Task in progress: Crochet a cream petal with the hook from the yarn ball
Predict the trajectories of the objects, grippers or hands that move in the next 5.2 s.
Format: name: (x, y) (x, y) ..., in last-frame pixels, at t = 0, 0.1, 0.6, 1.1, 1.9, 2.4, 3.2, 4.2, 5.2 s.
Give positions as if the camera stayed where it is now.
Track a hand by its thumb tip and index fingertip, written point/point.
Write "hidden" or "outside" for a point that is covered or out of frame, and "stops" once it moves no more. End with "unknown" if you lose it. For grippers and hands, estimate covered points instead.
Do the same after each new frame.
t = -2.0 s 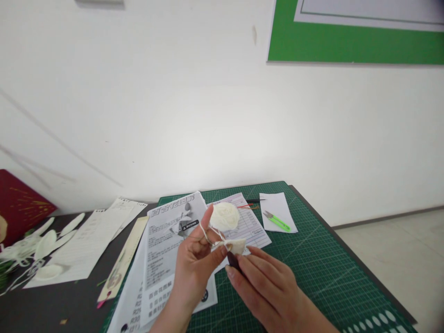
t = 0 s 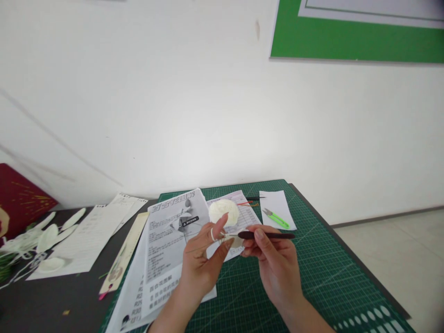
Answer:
dark-handled crochet hook: (259, 235) (263, 241) (257, 260) (271, 252) (274, 256) (269, 243) (266, 244) (256, 236) (256, 244)
cream crocheted petal: (235, 241) (234, 240) (238, 246) (233, 264) (224, 289) (231, 279) (228, 292) (235, 262) (234, 255)
left hand: (231, 241)/(229, 217) (229, 238)/(224, 214) (233, 245)/(222, 212) (226, 254)/(222, 214) (218, 275)/(228, 230) (229, 271)/(234, 237) (227, 275)/(236, 227) (242, 256)/(239, 227) (227, 230)/(235, 232)
right hand: (257, 232)/(250, 229) (257, 238)/(251, 233) (252, 263)/(247, 258) (268, 256)/(263, 254) (277, 260)/(268, 260) (273, 238)/(267, 239) (272, 241)/(266, 243) (260, 230)/(253, 230) (245, 244)/(243, 237)

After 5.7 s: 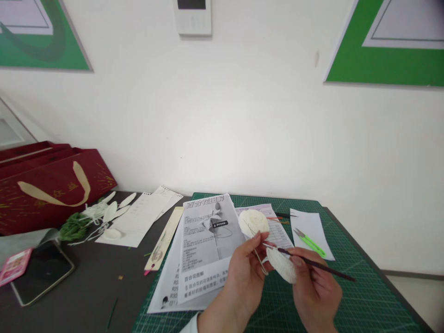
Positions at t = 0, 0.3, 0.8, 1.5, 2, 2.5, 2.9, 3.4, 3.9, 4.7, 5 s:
dark-handled crochet hook: (305, 260) (311, 260) (311, 265) (312, 263) (307, 249) (305, 246) (306, 245) (300, 245) (300, 245) (298, 247) (310, 248)
cream crocheted petal: (282, 264) (284, 264) (283, 264) (286, 263) (286, 260) (287, 256) (286, 258) (286, 264) (287, 260) (286, 272) (286, 274)
left hand: (262, 234)/(269, 235) (259, 233)/(266, 239) (264, 234)/(269, 225) (268, 234)/(270, 236) (282, 246)/(272, 223) (285, 250)/(272, 225) (284, 247)/(270, 219) (281, 246)/(256, 211) (288, 249)/(271, 217) (283, 253)/(257, 212) (285, 253)/(258, 212)
right hand: (294, 257)/(289, 253) (298, 257)/(294, 252) (299, 261)/(293, 257) (302, 261)/(297, 256) (306, 246)/(301, 242) (306, 244)/(302, 239) (308, 244)/(303, 241) (307, 244)/(300, 242) (305, 243)/(298, 242) (303, 242)/(298, 245) (316, 245)/(309, 248)

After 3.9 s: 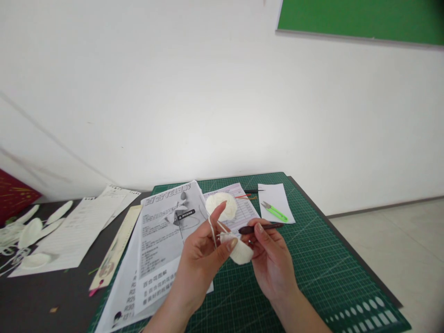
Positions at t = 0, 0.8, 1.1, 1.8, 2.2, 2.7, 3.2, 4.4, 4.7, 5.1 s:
dark-handled crochet hook: (254, 228) (253, 230) (262, 231) (283, 260) (241, 267) (249, 268) (244, 269) (256, 233) (255, 272) (259, 263)
cream crocheted petal: (239, 250) (238, 262) (237, 264) (235, 256) (233, 246) (231, 243) (228, 240) (226, 238) (225, 234) (226, 255)
left hand: (238, 238)/(225, 205) (234, 243)/(211, 202) (235, 243)/(212, 202) (233, 239)/(211, 202) (227, 240)/(208, 210) (230, 239)/(200, 201) (227, 233)/(199, 196) (223, 240)/(212, 215) (219, 233)/(197, 207) (222, 241)/(209, 202)
right hand: (258, 226)/(252, 225) (257, 224)/(253, 228) (268, 225)/(261, 231) (271, 259)/(259, 256) (240, 281)/(231, 273) (249, 278)/(236, 269) (244, 281)/(232, 273) (252, 231)/(247, 227) (245, 263)/(237, 252) (249, 260)/(244, 260)

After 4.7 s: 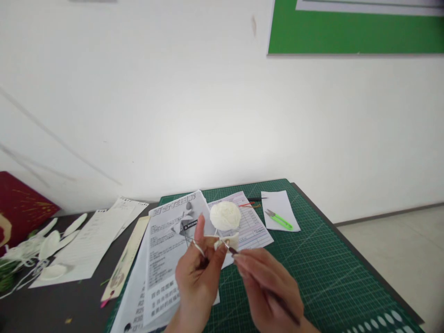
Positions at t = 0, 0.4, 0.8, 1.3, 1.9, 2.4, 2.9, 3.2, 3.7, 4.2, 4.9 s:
dark-handled crochet hook: (257, 278) (261, 270) (269, 270) (273, 264) (279, 270) (278, 270) (272, 266) (271, 260) (261, 247) (258, 244) (256, 242)
cream crocheted petal: (228, 242) (230, 262) (230, 269) (226, 283) (222, 300) (228, 291) (226, 298) (222, 305) (228, 295) (237, 281) (237, 281)
left hand: (223, 241)/(202, 216) (225, 249)/(213, 212) (224, 253)/(211, 214) (222, 266)/(222, 219) (221, 276)/(231, 226) (224, 272)/(224, 223) (220, 279)/(219, 230) (217, 282)/(226, 232) (226, 282)/(229, 232) (240, 271)/(234, 231) (240, 265)/(234, 226)
right hand: (248, 271)/(239, 259) (252, 268)/(246, 266) (262, 272)/(258, 266) (269, 267)/(264, 265) (275, 275)/(267, 277) (273, 272)/(268, 265) (274, 270)/(269, 265) (275, 263)/(271, 261) (265, 243)/(259, 244) (260, 240)/(255, 239) (259, 237)/(254, 236)

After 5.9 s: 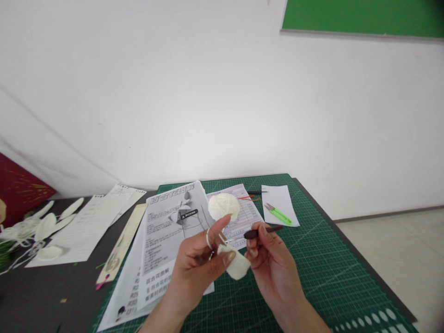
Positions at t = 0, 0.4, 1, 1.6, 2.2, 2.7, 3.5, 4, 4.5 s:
dark-handled crochet hook: (258, 232) (260, 232) (282, 256) (273, 282) (237, 268) (237, 268) (264, 287) (295, 271) (254, 233)
cream crocheted petal: (235, 263) (237, 262) (233, 262) (232, 254) (234, 241) (236, 247) (232, 252) (234, 292) (233, 247)
left hand: (238, 255)/(228, 219) (237, 247)/(227, 214) (233, 248)/(225, 214) (232, 246)/(225, 216) (229, 246)/(227, 218) (230, 246)/(215, 205) (232, 247)/(222, 206) (235, 277)/(237, 246) (229, 248)/(226, 220)
right hand: (260, 228)/(255, 229) (263, 228)/(259, 228) (278, 254)/(270, 253) (258, 281)/(259, 273) (241, 289)/(232, 284) (241, 293)/(231, 288) (264, 290)/(250, 284) (285, 275)/(276, 274) (256, 229)/(249, 228)

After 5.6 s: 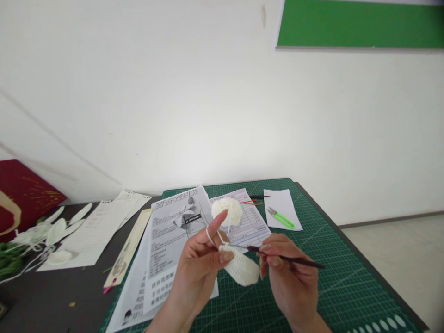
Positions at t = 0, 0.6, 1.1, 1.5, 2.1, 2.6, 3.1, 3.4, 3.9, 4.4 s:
dark-handled crochet hook: (277, 255) (275, 257) (276, 255) (261, 241) (261, 235) (268, 236) (282, 253) (285, 279) (254, 281) (278, 257)
cream crocheted petal: (240, 265) (231, 292) (224, 303) (240, 270) (240, 251) (239, 264) (238, 263) (238, 261) stops
left hand: (231, 251)/(225, 214) (222, 268)/(232, 223) (216, 280)/(235, 232) (243, 265)/(241, 235) (239, 245)/(241, 236) (240, 247)/(234, 222) (240, 246)/(231, 220) (236, 245)/(226, 220) (232, 243)/(221, 219) (236, 244)/(226, 219)
right hand: (272, 257)/(267, 255) (276, 261)/(270, 259) (279, 256)/(273, 256) (263, 236)/(259, 237) (263, 232)/(256, 232) (270, 234)/(264, 236) (279, 253)/(270, 254) (273, 276)/(264, 269) (253, 302)/(253, 286) (272, 256)/(265, 252)

